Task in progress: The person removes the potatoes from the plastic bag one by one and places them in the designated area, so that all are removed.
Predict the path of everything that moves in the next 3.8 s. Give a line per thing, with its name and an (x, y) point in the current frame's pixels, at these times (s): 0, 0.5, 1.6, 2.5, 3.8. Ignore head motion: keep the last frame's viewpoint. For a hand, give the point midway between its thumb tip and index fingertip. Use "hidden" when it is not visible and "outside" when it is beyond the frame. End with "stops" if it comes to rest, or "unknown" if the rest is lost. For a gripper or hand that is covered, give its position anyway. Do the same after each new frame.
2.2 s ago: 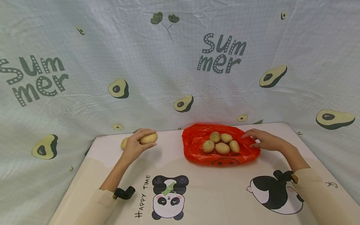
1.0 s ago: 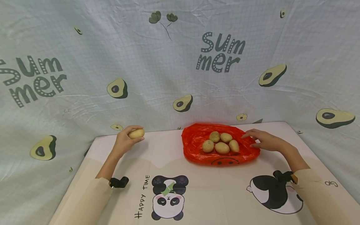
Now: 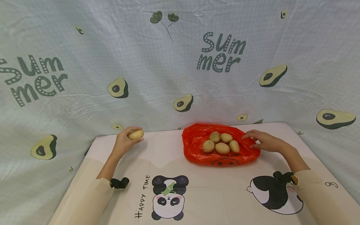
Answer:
oblong yellow potato: (136, 134) (135, 134) (133, 134) (137, 136) (135, 143)
left hand: (140, 134) (139, 133) (138, 133) (140, 138) (136, 145)

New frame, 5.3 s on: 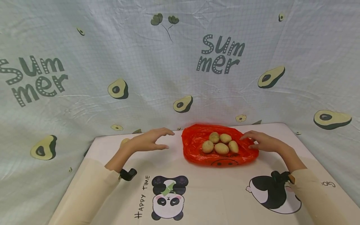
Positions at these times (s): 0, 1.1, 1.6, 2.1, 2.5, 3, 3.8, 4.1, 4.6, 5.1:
speckled yellow potato: (208, 146) (208, 146) (208, 146) (208, 146) (208, 146) (207, 147) (207, 147) (206, 148) (210, 137) (202, 136)
left hand: (169, 142) (189, 139) (199, 140) (204, 141) (206, 143) (207, 148) (207, 148) (205, 148) (209, 141) (203, 139)

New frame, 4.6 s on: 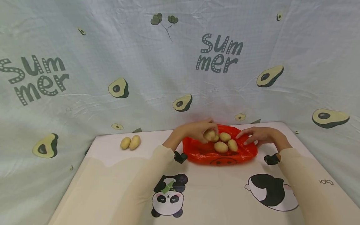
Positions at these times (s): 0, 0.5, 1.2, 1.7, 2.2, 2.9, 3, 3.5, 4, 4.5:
speckled yellow potato: (210, 135) (201, 134) (187, 130) (184, 131) (178, 129) (169, 130) (168, 130) (165, 131) (161, 131) (157, 130)
left hand: (209, 139) (203, 137) (189, 131) (187, 133) (180, 129) (172, 131) (171, 131) (167, 132) (162, 131) (158, 131)

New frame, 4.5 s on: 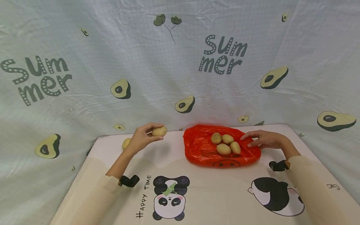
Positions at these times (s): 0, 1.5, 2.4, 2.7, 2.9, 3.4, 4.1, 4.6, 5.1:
speckled yellow potato: (159, 131) (150, 132) (144, 135) (143, 136) (143, 137) (146, 139) (146, 141) stops
left hand: (161, 132) (152, 133) (147, 137) (145, 137) (146, 138) (147, 141) (147, 142) (148, 145) (148, 146)

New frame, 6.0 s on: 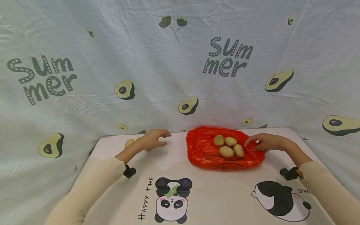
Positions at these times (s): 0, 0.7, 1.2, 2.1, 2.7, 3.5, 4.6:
plump oval yellow potato: (227, 152) (227, 152) (227, 152) (227, 152) (227, 152) (227, 152) (222, 145)
left hand: (167, 140) (193, 142) (206, 140) (222, 142) (229, 152) (229, 154) (222, 150)

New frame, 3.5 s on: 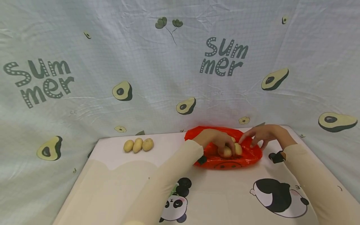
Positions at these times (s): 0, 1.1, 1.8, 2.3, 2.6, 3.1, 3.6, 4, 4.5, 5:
plump oval yellow potato: (226, 151) (220, 145) (210, 140) (207, 136) (204, 135) (198, 136) (194, 133) (191, 134) (189, 135) (187, 134)
left hand: (227, 154) (219, 149) (211, 146) (204, 146) (202, 147) (200, 139) (196, 136) (193, 136) (190, 138) (188, 138)

